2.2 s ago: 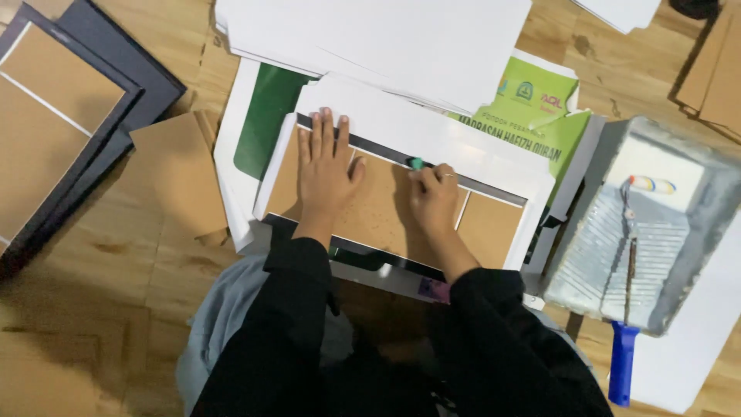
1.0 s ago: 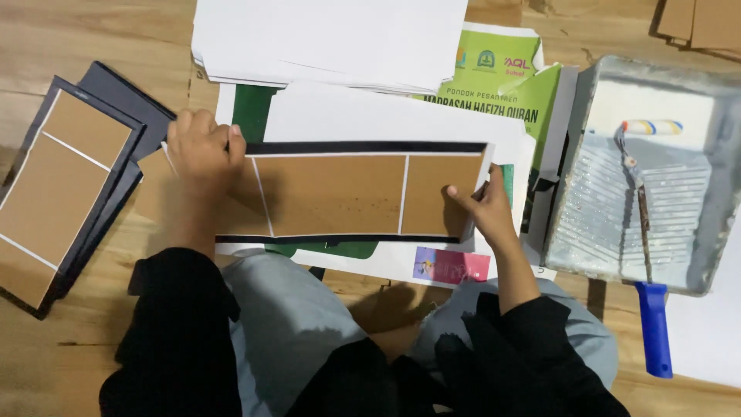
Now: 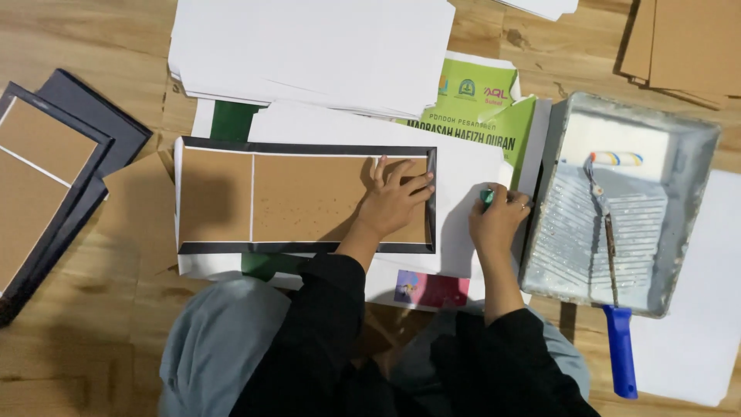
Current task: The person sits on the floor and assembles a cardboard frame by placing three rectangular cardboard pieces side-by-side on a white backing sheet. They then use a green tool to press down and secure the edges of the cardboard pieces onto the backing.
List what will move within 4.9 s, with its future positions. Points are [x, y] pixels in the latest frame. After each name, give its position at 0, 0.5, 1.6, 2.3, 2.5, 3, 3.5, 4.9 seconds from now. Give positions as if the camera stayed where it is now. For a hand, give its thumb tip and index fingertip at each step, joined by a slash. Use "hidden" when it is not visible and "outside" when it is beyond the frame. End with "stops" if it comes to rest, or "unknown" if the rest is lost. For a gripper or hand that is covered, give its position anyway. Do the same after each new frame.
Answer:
black-edged three-panel cardboard cover: [310, 197] [309, 198] [301, 208] [305, 198] [307, 200] [303, 203] [308, 204] [272, 210]
small green pressing tool: [487, 198] [424, 150] [433, 250] [429, 154] [429, 191] [422, 241] [477, 244] [464, 239]
left hand: [414, 194]/[429, 192] [410, 193]/[424, 190] [402, 185]/[399, 145] [404, 181]/[406, 142] [403, 179]/[408, 143] [399, 179]/[407, 147] [305, 197]/[278, 145] [376, 283]/[377, 288]
right hand: [480, 206]/[492, 189] [429, 155]/[429, 152] [434, 256]/[431, 257] [430, 161]/[433, 157] [428, 203]/[428, 199] [420, 254]/[420, 245] [474, 247]/[492, 237] [439, 243]/[414, 233]

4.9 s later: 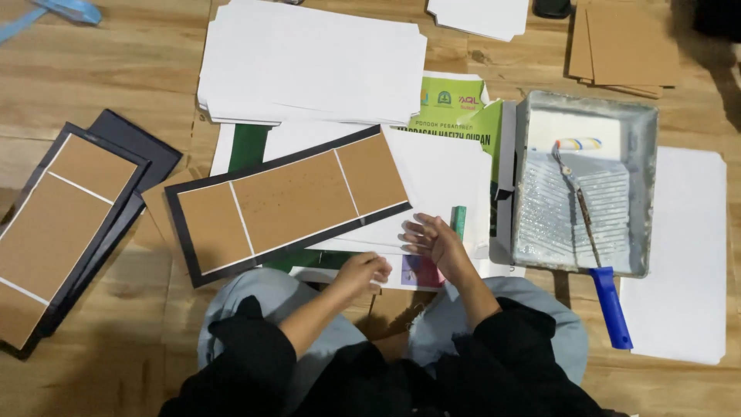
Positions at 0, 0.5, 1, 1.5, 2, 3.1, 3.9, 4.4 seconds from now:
black-edged three-panel cardboard cover: [292, 204] [298, 199] [300, 201] [314, 211] [312, 213] stops
small green pressing tool: [457, 222] [457, 222] [457, 222] [457, 222] [457, 222] [411, 250] [401, 168] [397, 157]
left hand: [386, 263]/[387, 268] [386, 211]/[389, 197] [339, 157]/[326, 142] [381, 194]/[386, 174] [398, 200]/[418, 194] [396, 199]/[401, 196] [390, 195]/[394, 185] [384, 185]/[381, 153]
right hand: [437, 214]/[415, 214] [427, 203]/[402, 218] [430, 199]/[408, 213] [409, 217]/[423, 212] [400, 226]/[408, 219] [411, 254]/[409, 248] [409, 172]/[408, 170] [405, 159]/[401, 159]

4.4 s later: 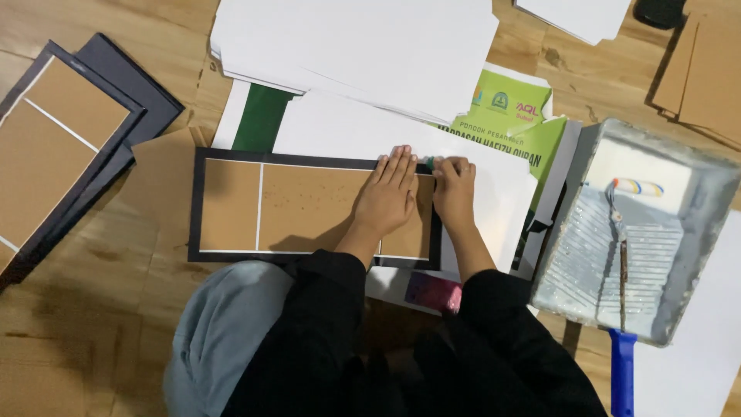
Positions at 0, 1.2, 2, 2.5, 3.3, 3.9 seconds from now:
small green pressing tool: [432, 164] [432, 252] [434, 252] [435, 251] [418, 291] [420, 315]
left hand: [411, 195]/[416, 157] [401, 209]/[387, 172] [382, 254]/[386, 218] [387, 263]/[388, 222] [273, 203]/[247, 177] [204, 213]/[205, 210]
right hand: [441, 169]/[437, 169] [431, 259]/[433, 249] [431, 259]/[436, 248] [431, 258]/[436, 248] [423, 295]/[423, 282] [442, 286]/[441, 281]

